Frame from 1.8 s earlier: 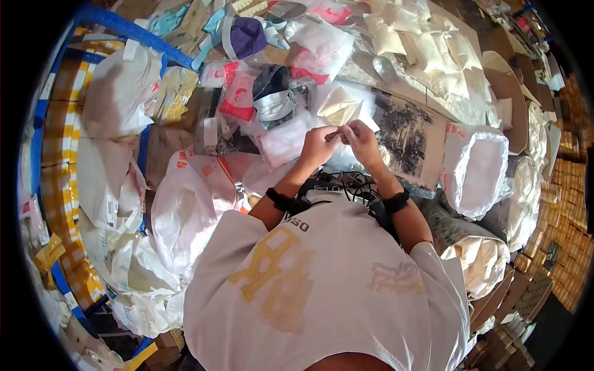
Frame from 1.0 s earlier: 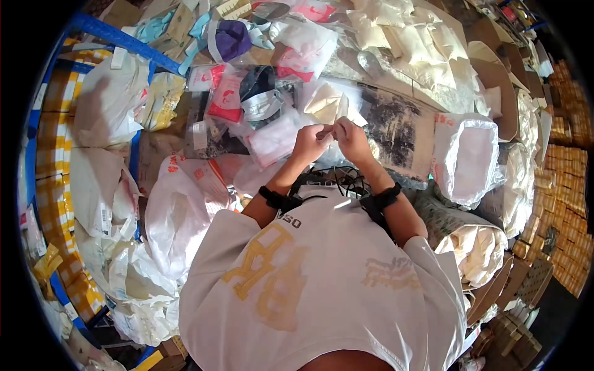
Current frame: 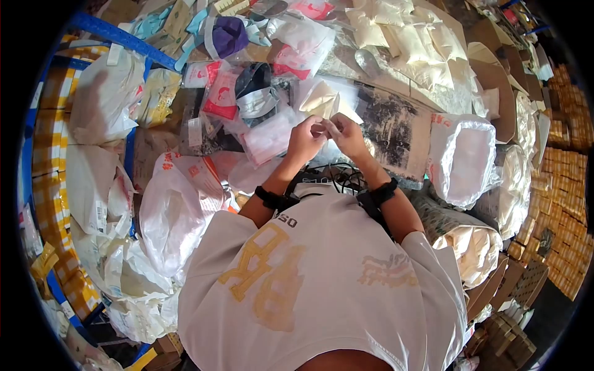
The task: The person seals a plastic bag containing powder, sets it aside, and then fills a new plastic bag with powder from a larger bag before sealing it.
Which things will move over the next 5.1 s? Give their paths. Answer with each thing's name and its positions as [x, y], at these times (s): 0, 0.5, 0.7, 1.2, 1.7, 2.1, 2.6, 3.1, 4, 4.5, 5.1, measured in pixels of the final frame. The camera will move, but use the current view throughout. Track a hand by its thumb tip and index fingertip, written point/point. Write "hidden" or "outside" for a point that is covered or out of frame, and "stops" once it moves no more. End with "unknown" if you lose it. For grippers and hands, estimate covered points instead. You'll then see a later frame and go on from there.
clear plastic zip bag: [329, 143] [327, 144] [325, 140] [324, 141] [325, 145] [327, 149] [309, 136] [296, 126] [236, 146] [245, 139] [305, 94]
bag of cream-colored powder: [325, 102] [325, 102] [325, 102] [325, 102] [325, 102] [325, 102] [325, 102] [325, 102] [311, 96] [334, 106] [343, 122]
left hand: [327, 133]/[324, 123] [325, 132]/[324, 123] [320, 130]/[320, 124] [319, 130]/[320, 126] [321, 129]/[319, 130] [325, 133]/[321, 136] [295, 132]/[290, 136] [297, 137]/[286, 131] [234, 165]/[229, 165] [246, 152]/[238, 150] [297, 105]/[289, 99]
right hand: [327, 124]/[329, 126] [328, 123]/[329, 126] [326, 122]/[325, 125] [324, 126]/[326, 128] [327, 128]/[327, 133] [329, 134]/[332, 136] [326, 136]/[335, 140] [306, 130]/[310, 132] [306, 111]/[313, 84] [332, 100]/[331, 93] [349, 85]/[336, 89]

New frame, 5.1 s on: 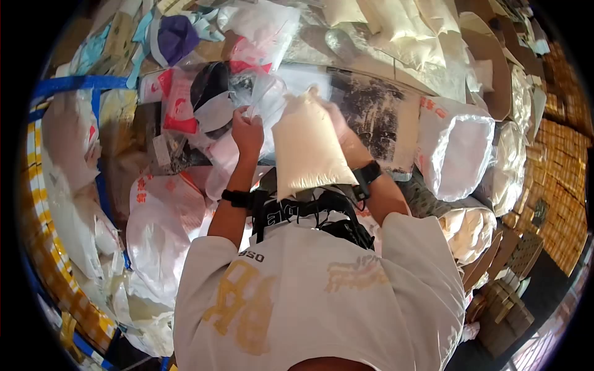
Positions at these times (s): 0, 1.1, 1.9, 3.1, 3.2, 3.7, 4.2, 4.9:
clear plastic zip bag: [265, 100] [278, 106] [279, 114] [285, 123] [282, 119] [277, 133] [284, 134] [282, 135]
bag of cream-colored powder: [309, 148] [286, 166] [280, 157] [272, 165] [277, 166] [284, 167] stops
left hand: [258, 116]/[247, 109] [273, 142]/[290, 137] [270, 138]/[285, 132] [272, 162]/[275, 158] [274, 154]/[276, 151] [253, 149]/[258, 154] [260, 146]/[263, 152] [261, 143]/[263, 153]
right hand: [316, 90]/[298, 99] [294, 117]/[310, 102] [293, 131]/[301, 134] [283, 135]/[284, 146] [282, 135]/[281, 142] [295, 152]/[285, 148] [297, 163]/[287, 152] [292, 148]/[286, 144]

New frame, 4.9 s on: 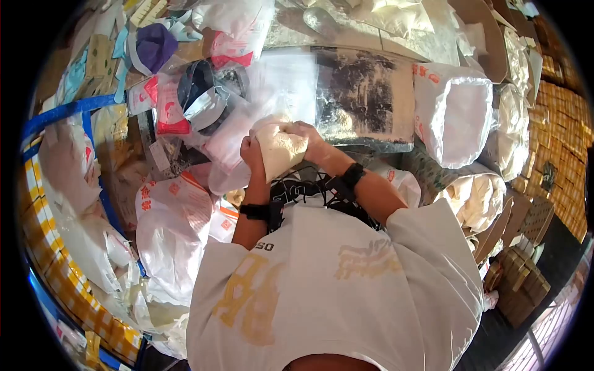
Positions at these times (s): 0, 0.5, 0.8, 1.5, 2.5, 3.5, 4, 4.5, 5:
clear plastic zip bag: [274, 121] [268, 123] [273, 126] [273, 127] [265, 116] [263, 117] [272, 115] stops
bag of cream-colored powder: [279, 148] [270, 136] [276, 129] [274, 130] [264, 117] [266, 121] [274, 120] stops
left hand: [255, 132]/[258, 142] [257, 126]/[270, 119] [251, 125]/[262, 122] [260, 130]/[254, 125] [243, 129]/[241, 125] [244, 118]/[249, 113] [260, 113]/[255, 114] [253, 115]/[250, 117] [255, 128]/[260, 120]
right hand: [285, 132]/[279, 129] [285, 114]/[269, 117] [285, 118]/[277, 115] [289, 116]/[281, 123] [291, 116]/[293, 110] [268, 110]/[272, 107] [276, 106]/[281, 101] [290, 105]/[292, 102] [294, 105]/[287, 100]

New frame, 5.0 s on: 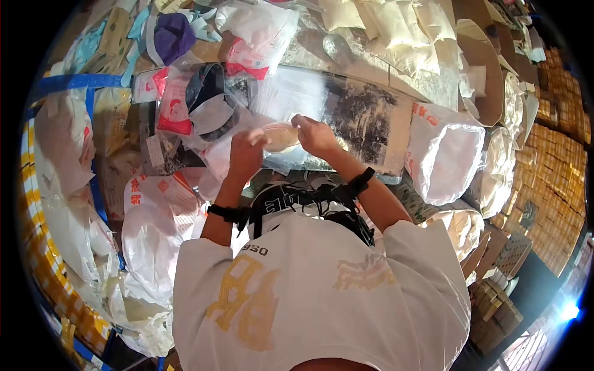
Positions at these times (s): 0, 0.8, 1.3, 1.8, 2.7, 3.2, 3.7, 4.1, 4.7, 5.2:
bag of cream-colored powder: [279, 137] [278, 143] [277, 148] [279, 150] [280, 147] [282, 136] [283, 140] stops
left hand: [261, 146]/[268, 139] [270, 157]/[267, 153] [265, 163]/[263, 156] [264, 147]/[265, 145] [262, 135]/[260, 125] [257, 125]/[259, 119] [270, 149]/[270, 142] [271, 153]/[270, 147] [273, 135]/[277, 131] [279, 128]/[276, 123]
right hand: [302, 131]/[297, 124] [297, 146]/[291, 141] [299, 150]/[291, 145] [300, 146]/[293, 140] [302, 131]/[302, 129] [305, 123]/[305, 121] [307, 141]/[308, 137] [307, 144]/[309, 140] [302, 139]/[310, 133] [310, 137]/[317, 135]

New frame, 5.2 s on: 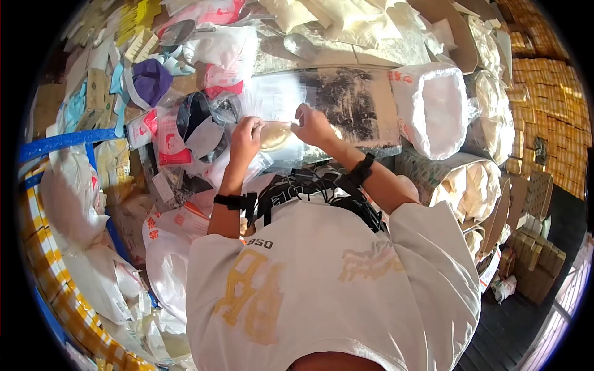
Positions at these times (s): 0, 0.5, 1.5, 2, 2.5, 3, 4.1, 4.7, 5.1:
left hand: [264, 125]/[260, 120] [251, 130]/[253, 126] [265, 151]/[266, 142] [258, 144]/[261, 144] [251, 142]/[252, 142] [275, 137]/[268, 133] [275, 126]/[272, 127] [277, 127]/[271, 128] [272, 126]/[266, 127]
right hand: [295, 125]/[301, 122] [295, 124]/[296, 122] [290, 136]/[287, 131] [286, 133]/[290, 128] [289, 126]/[289, 122] [287, 125]/[287, 123] [281, 131]/[277, 131] [281, 122]/[277, 126] [280, 118]/[276, 120]

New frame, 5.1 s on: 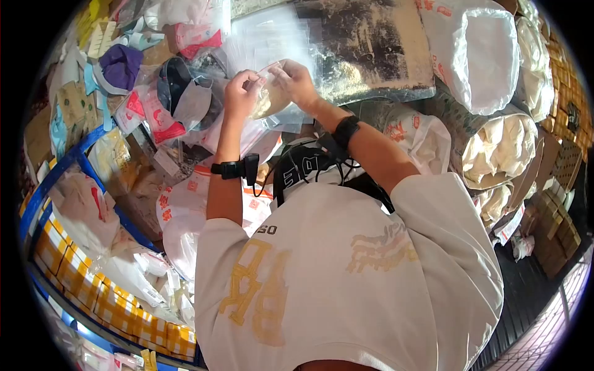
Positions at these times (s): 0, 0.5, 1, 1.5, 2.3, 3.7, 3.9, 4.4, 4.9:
left hand: [264, 80]/[257, 82] [270, 75]/[264, 74] [271, 73]/[266, 74] [268, 73]/[265, 77] [266, 72]/[260, 77] [262, 81]/[251, 89] [258, 82]/[247, 90] [239, 83]/[231, 96] [246, 88]/[239, 92]
right hand: [271, 68]/[268, 70] [275, 65]/[272, 68] [275, 65]/[276, 70] [276, 64]/[275, 72] [272, 67]/[271, 71] [266, 70]/[269, 73] [267, 71]/[268, 73] [261, 66]/[262, 70] [256, 69]/[252, 72]

